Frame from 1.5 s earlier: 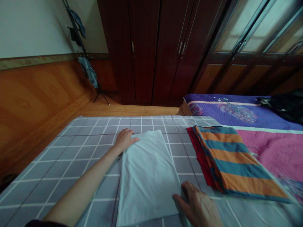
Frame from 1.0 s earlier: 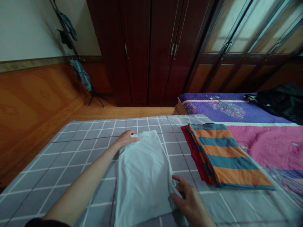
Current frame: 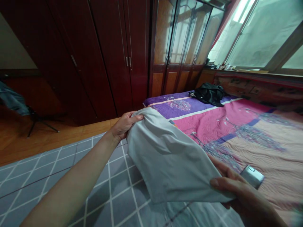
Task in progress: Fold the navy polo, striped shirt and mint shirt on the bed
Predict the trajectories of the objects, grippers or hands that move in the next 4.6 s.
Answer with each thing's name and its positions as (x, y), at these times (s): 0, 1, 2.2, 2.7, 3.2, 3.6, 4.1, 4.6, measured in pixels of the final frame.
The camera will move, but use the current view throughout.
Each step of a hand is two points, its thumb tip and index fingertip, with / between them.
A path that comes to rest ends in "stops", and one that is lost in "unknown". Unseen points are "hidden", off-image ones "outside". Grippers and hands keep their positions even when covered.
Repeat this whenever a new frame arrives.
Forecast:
mint shirt: (170, 161) (173, 156) (170, 153) stops
left hand: (146, 117)/(147, 115) (164, 150)/(159, 138) (164, 153)/(159, 139) (167, 135)/(158, 127) (163, 137)/(152, 128) (180, 171)/(167, 145) (177, 170)/(166, 147) (172, 167)/(162, 146)
right hand: (210, 179)/(189, 153) (171, 138)/(169, 130) (160, 124)/(161, 121) (163, 125)/(162, 122) unknown

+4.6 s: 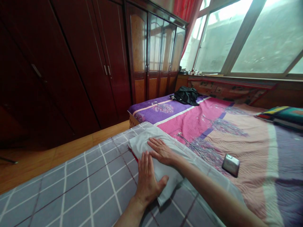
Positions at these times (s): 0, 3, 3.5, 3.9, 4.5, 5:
mint shirt: (160, 165) hidden outside outside outside outside
left hand: (164, 176)/(151, 155) outside/(38, 220) unknown

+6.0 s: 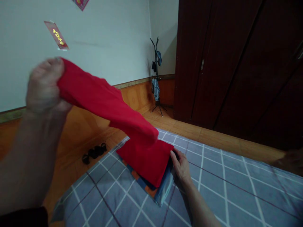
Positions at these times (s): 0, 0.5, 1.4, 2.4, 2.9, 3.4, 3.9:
red garment: (104, 101) (71, 175) (108, 184) (103, 191) (71, 184) (90, 192) (105, 199)
red garment: (148, 161) (148, 161) (148, 161) (151, 156) (120, 128) (133, 155) (148, 188)
left hand: (75, 64)/(93, 75) (95, 89)/(95, 91) (129, 140)/(129, 143) (131, 157)/(131, 151) (85, 97)/(87, 97) unknown
right hand: (171, 152)/(171, 147) (171, 152)/(172, 148) (171, 152)/(171, 148) (171, 152)/(171, 148) (180, 151)/(180, 147) stops

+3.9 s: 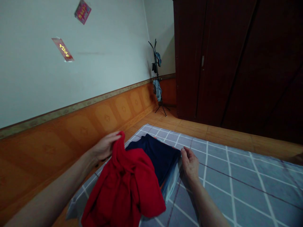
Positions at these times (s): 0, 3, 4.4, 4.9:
orange and blue striped shirt: hidden (157, 164) (112, 124) (130, 139)
red garment: (111, 195) (124, 185) hidden hidden
left hand: (124, 140)/(124, 144) (144, 140)/(142, 138) unknown
right hand: (183, 149)/(182, 147) (178, 152)/(177, 149) (160, 159)/(159, 161) (192, 139)/(183, 141)

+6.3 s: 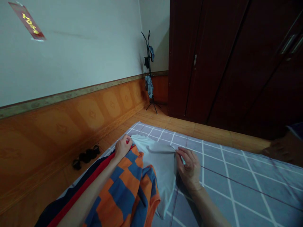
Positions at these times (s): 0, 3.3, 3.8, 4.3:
mint shirt: (161, 164) hidden (135, 156) (128, 134)
orange and blue striped shirt: (124, 189) hidden (122, 117) (123, 164)
navy polo shirt: (66, 199) hidden outside (92, 203)

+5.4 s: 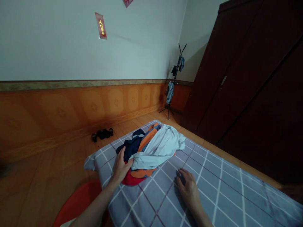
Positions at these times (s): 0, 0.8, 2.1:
navy polo shirt: (131, 145) (135, 140) (171, 181)
left hand: (131, 158)/(126, 147) (136, 136)/(132, 130) (173, 160)/(170, 150)
right hand: (178, 177)/(177, 170) (178, 178)/(176, 173) (188, 172)/(188, 169)

